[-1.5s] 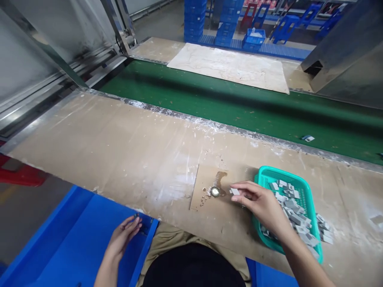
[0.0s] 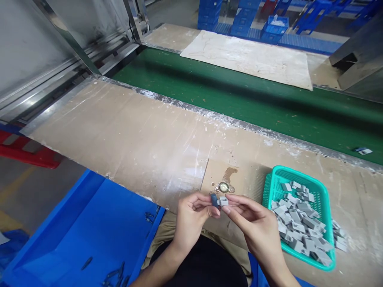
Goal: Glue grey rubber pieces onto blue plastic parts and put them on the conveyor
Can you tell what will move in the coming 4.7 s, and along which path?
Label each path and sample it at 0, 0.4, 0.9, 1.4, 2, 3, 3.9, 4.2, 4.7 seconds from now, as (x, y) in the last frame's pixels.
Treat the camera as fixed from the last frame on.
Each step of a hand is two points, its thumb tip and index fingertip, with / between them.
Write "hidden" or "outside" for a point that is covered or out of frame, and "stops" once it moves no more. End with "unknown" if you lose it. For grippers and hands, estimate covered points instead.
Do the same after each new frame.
grey rubber piece: (224, 202) (223, 200) (228, 203) (216, 217) (220, 220) (335, 132) stops
blue plastic part: (215, 200) (214, 202) (213, 206) (218, 217) (223, 218) (338, 130) stops
grey rubber piece: hidden hidden hidden hidden hidden (313, 174) (228, 181) (225, 182) (225, 193)
blue plastic part: hidden hidden hidden hidden hidden hidden (139, 209) (151, 203) (209, 189)
left hand: (223, 208)/(214, 203) (218, 204)/(210, 209) (217, 204)/(208, 207) (215, 212)/(217, 221) (219, 222)/(223, 220) (157, 204)/(154, 199) (141, 211)/(136, 205) (148, 204)/(147, 205) (216, 197)/(213, 191)
right hand: (224, 208)/(225, 197) (224, 209)/(225, 199) (232, 212)/(235, 205) (226, 222)/(235, 220) (227, 227)/(235, 221) (284, 181)/(290, 180) (230, 191)/(224, 187) (230, 190)/(225, 183) (232, 206)/(231, 196)

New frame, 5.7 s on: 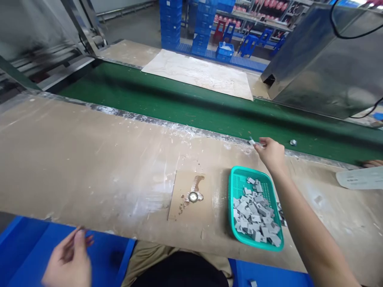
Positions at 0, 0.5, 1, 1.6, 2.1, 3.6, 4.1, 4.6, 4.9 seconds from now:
grey rubber piece: (252, 143) (265, 146) stops
blue plastic part: (251, 138) (262, 146) stops
grey rubber piece: hidden (250, 184) (222, 187) (183, 202) (172, 229) (252, 153) stops
blue plastic part: hidden hidden (108, 263) (84, 270) (163, 220) (249, 150) stops
grey rubber piece: hidden hidden hidden hidden hidden hidden (256, 188) (248, 185) (239, 189)
right hand: (255, 143)/(256, 141) (250, 184)/(247, 184) (228, 191)/(225, 181) (197, 202)/(192, 200) (192, 226)/(193, 219) (255, 141)/(256, 140) (259, 190)/(256, 190) (249, 185)/(248, 183) (243, 189)/(241, 187)

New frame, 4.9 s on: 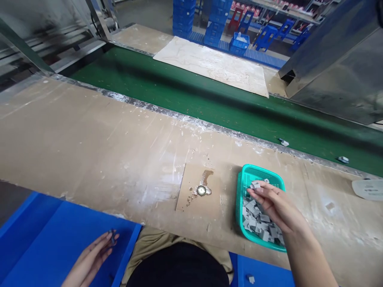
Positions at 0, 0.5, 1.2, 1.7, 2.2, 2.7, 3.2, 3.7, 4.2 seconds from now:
grey rubber piece: (256, 186) (198, 194) (187, 209) (245, 161) (300, 139) stops
blue plastic part: (113, 237) (127, 225) (167, 207) (240, 156) (302, 135) stops
grey rubber piece: hidden hidden hidden hidden hidden (270, 182) (253, 190) (184, 202) (177, 205)
blue plastic part: hidden hidden hidden hidden hidden hidden (124, 233) (74, 248) (113, 236)
left hand: (114, 240)/(113, 232) (138, 221)/(142, 219) (193, 210)/(187, 209) (165, 201)/(164, 192) unknown
right hand: (256, 186)/(254, 184) (206, 196)/(201, 192) (199, 215)/(200, 212) (244, 162)/(246, 161) (277, 171)/(277, 177) (264, 181)/(262, 179) (258, 186)/(253, 183) (206, 196)/(202, 193) (205, 200)/(204, 194)

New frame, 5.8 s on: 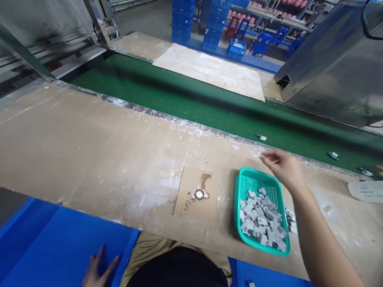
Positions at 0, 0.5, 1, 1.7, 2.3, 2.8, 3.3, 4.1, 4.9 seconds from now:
grey rubber piece: hidden (250, 192) (211, 200) (184, 207) (187, 220) (251, 142) (255, 142) stops
blue plastic part: hidden hidden hidden (137, 230) (182, 219) (249, 138) (253, 142) stops
grey rubber piece: hidden hidden hidden hidden hidden hidden (257, 191) (183, 209) (145, 239)
right hand: (263, 158)/(262, 157) (249, 190)/(250, 188) (221, 199)/(220, 190) (203, 205)/(200, 198) (200, 223)/(196, 215) (259, 141)/(261, 141) (262, 191)/(260, 193) (216, 199)/(210, 192) (203, 212)/(203, 203)

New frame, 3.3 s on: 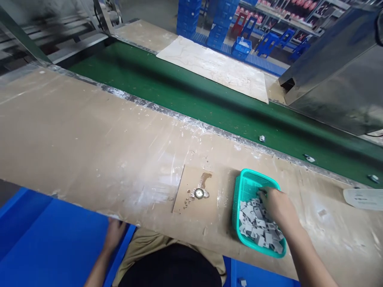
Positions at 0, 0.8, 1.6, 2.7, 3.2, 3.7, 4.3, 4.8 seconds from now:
grey rubber piece: (262, 194) (184, 224) hidden (260, 141) (332, 173) stops
blue plastic part: hidden hidden (115, 245) (260, 136) (329, 169) stops
grey rubber piece: hidden hidden hidden hidden (256, 198) (227, 199) (184, 204) (171, 247)
blue plastic part: hidden hidden hidden hidden hidden hidden (99, 241) (152, 236)
right hand: (261, 192)/(259, 194) (217, 198)/(211, 191) (204, 211)/(204, 202) (264, 143)/(265, 140) (256, 198)/(249, 194) (233, 197)/(231, 184) (203, 201)/(198, 195) (202, 226)/(203, 222)

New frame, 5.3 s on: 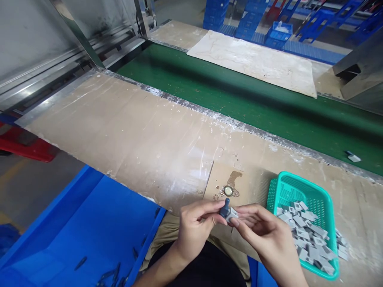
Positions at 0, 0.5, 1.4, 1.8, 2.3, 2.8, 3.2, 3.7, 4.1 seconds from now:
grey rubber piece: (232, 215) (285, 150) (373, 162) stops
blue plastic part: (226, 209) (281, 147) (367, 159) stops
grey rubber piece: hidden hidden hidden hidden (284, 186) (286, 188) (250, 191) (231, 192) (236, 211)
blue plastic part: hidden hidden hidden hidden hidden hidden (149, 207) (172, 209) (214, 198)
left hand: (226, 218)/(226, 204) (172, 185)/(167, 174) (162, 199)/(162, 195) (163, 191)/(162, 188) (162, 194)/(162, 190) unknown
right hand: (232, 219)/(233, 214) (278, 153)/(281, 152) (297, 201)/(293, 202) (301, 195)/(296, 194) (282, 190)/(279, 182) (286, 189)/(282, 181) (252, 196)/(247, 187) (234, 196)/(230, 191) (236, 211)/(236, 208)

